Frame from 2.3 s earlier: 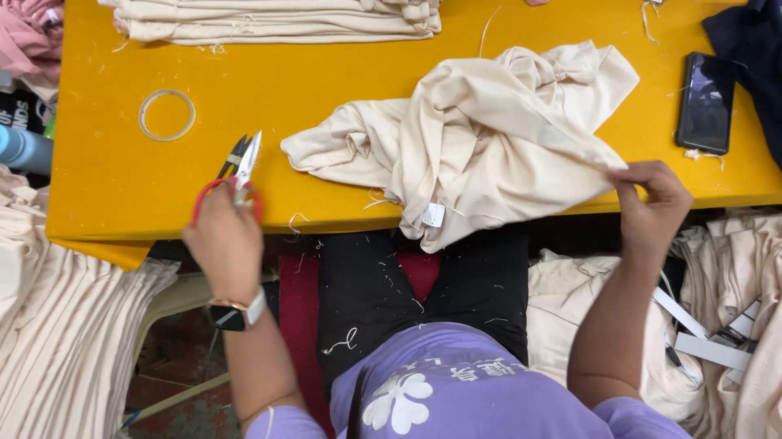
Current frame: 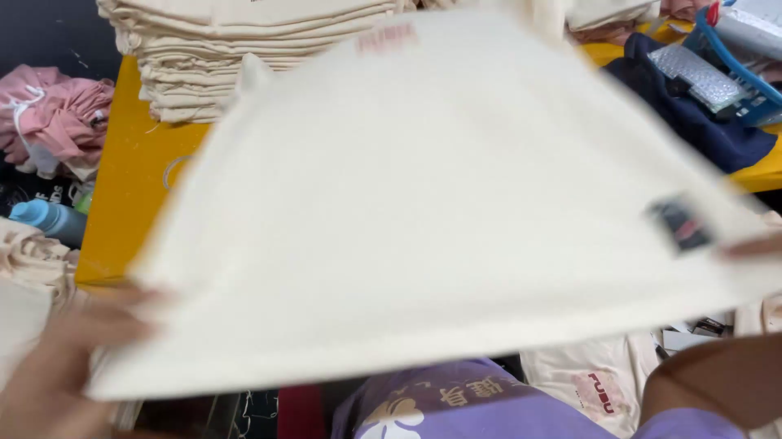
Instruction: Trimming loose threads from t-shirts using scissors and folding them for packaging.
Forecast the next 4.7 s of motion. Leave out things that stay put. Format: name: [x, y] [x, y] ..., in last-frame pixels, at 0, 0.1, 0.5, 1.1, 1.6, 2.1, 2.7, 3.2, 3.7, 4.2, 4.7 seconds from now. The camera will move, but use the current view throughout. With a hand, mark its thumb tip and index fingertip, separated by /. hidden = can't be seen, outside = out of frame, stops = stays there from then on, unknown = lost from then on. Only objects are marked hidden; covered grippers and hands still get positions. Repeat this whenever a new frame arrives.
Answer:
cream FUBU t-shirt: [409, 207] [423, 229] [402, 217] [403, 203] [410, 109] [406, 171] [402, 193] [437, 135] [435, 136] [428, 158] [461, 141]
left hand: [170, 390]/[181, 334] [198, 414]/[212, 356] [270, 227]/[265, 239] [295, 214]/[276, 207] [164, 80]/[132, 44] [204, 134]/[220, 122] [306, 149]/[311, 124] [370, 212]/[385, 197] [376, 137]/[359, 130] [342, 186]/[341, 185] [441, 106]/[420, 110]

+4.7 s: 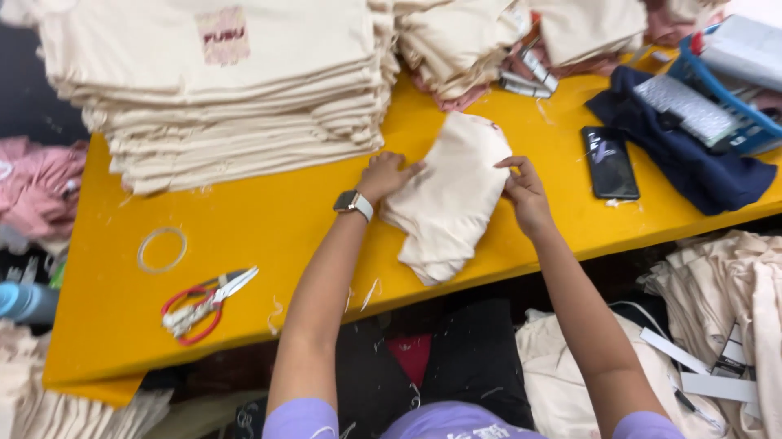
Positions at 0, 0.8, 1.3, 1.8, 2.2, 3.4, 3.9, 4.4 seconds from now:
cream FUBU t-shirt: [450, 195] outside outside [460, 0] stops
cream FUBU t-shirt: [568, 372] [568, 372] [568, 372] [568, 372] [568, 372] [580, 410] [368, 198] [368, 238]
left hand: [426, 161]/[405, 161] outside [460, 11]/outside [456, 249]/[474, 230] [510, 379]/[517, 372] [524, 360]/[524, 347] unknown
right hand: [506, 178]/[498, 166] [699, 92]/[678, 46] unknown

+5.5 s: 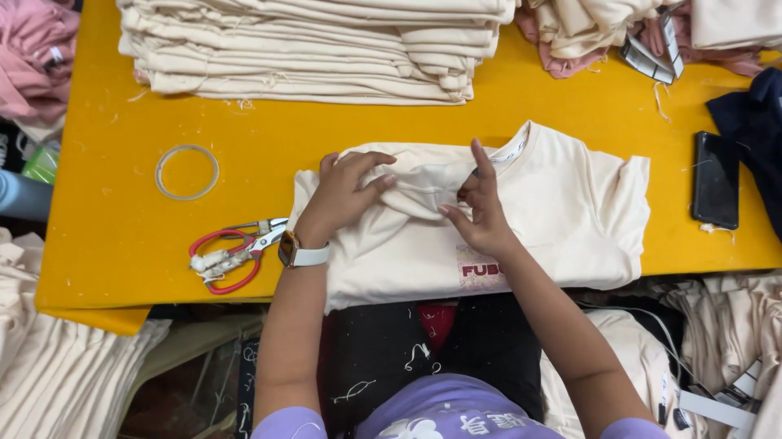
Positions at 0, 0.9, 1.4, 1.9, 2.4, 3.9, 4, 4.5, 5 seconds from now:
red-handled scissors: [237, 256] [237, 256] [237, 256] [237, 256] [237, 256] [237, 256] [237, 256] [236, 231] [204, 178]
left hand: [392, 173]/[395, 158] [367, 171]/[373, 154] [331, 151]/[332, 135] [348, 149]/[348, 143] [343, 150]/[340, 144] [409, 308]/[425, 290] [391, 315]/[403, 295] [236, 244]/[228, 224] [194, 211]/[192, 200]
right hand: [447, 208]/[482, 149] [451, 202]/[494, 137] [471, 178]/[490, 114] [556, 150]/[559, 128] outside [575, 266]/[562, 265] [595, 283]/[579, 281] [579, 278]/[574, 277] [573, 266]/[561, 263]

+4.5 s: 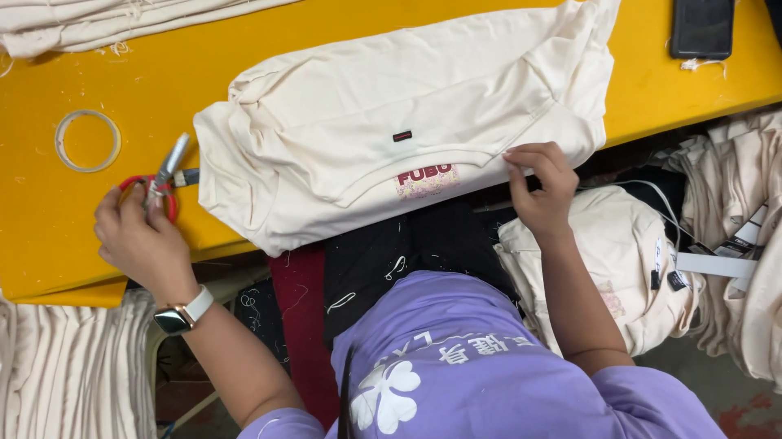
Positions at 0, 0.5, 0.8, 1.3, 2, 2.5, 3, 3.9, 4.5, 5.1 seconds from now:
red-handled scissors: [155, 189] [90, 141] [93, 137] [82, 130] [85, 146] stops
black thread snips: [182, 178] [182, 178] [182, 178] [159, 168] [471, 146] [479, 155] [445, 140] [318, 187] [296, 166] [300, 160]
left hand: [156, 202]/[139, 184] [92, 178]/[82, 167] [146, 161]/[161, 149] [139, 161]/[144, 156] [473, 156]/[470, 136] [470, 165]/[466, 150] [444, 155]/[434, 137] [344, 189]/[312, 176] [318, 165]/[312, 135] [300, 171]/[300, 137]
right hand: [515, 159]/[507, 159] [510, 147]/[498, 147] [505, 142]/[499, 145] [507, 145]/[503, 145] [494, 152]/[491, 154] [499, 148]/[496, 154] [516, 152]/[508, 161] [504, 129]/[513, 134] [523, 115]/[517, 83] [524, 103]/[512, 105]

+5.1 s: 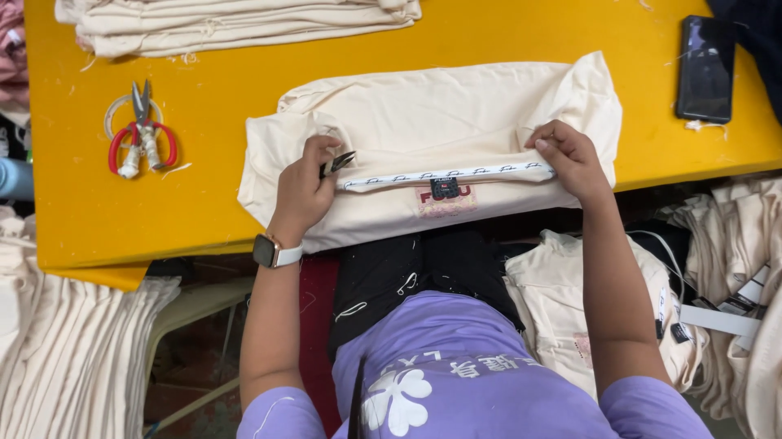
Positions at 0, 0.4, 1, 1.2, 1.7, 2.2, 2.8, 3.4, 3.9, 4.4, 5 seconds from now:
black thread snips: [335, 165] [335, 160] [334, 180] [335, 190] [335, 197] [334, 201] [353, 198] [326, 194] [467, 148] [491, 157] [452, 131]
left hand: [331, 176]/[336, 145] [337, 172]/[339, 141] [346, 188]/[334, 168] [344, 199]/[332, 179] [340, 204]/[333, 188] [339, 204]/[332, 188] [351, 205]/[347, 193] [339, 200]/[331, 184] [484, 170]/[471, 150] [471, 156]/[482, 156] [456, 140]/[458, 135]
right hand: [540, 139]/[529, 140] [536, 134]/[523, 136] [368, 184]/[368, 180] [366, 191]/[365, 185] [370, 184]/[371, 182] [370, 192]/[372, 184] [366, 199]/[371, 194] [433, 197]/[440, 186] [488, 164]/[495, 163] [483, 175]/[494, 169] [481, 174]/[491, 172]

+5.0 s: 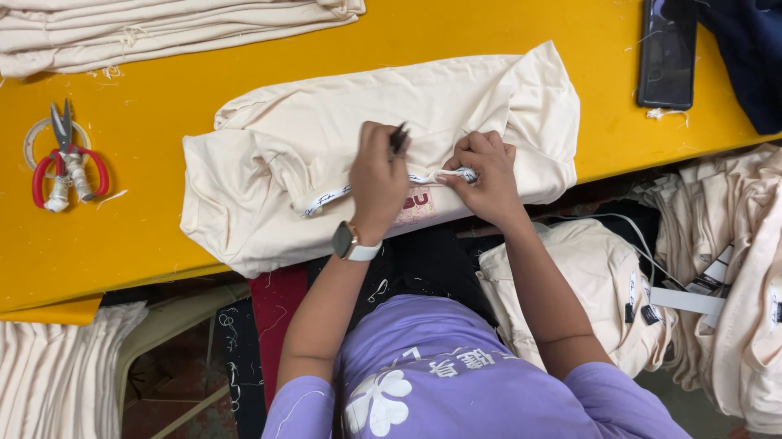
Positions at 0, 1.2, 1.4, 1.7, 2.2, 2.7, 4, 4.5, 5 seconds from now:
black thread snips: [398, 138] [416, 165] [417, 157] [427, 163] [436, 160] [419, 166] [429, 164] [412, 158] [415, 211]
left hand: [404, 147]/[406, 141] [420, 178]/[411, 160] [424, 166]/[411, 155] [424, 171]/[420, 160] [424, 167]/[424, 161] [418, 173]/[415, 160] [422, 168]/[419, 163] [420, 170]/[413, 155] [411, 197]/[413, 203]
right hand: [436, 178]/[447, 174] [445, 158]/[446, 163] [440, 165]/[441, 157] [446, 158]/[448, 163] [450, 153]/[451, 158] [433, 173]/[439, 169] [435, 174]/[441, 169] [439, 182]/[440, 164] [470, 177]/[474, 177]

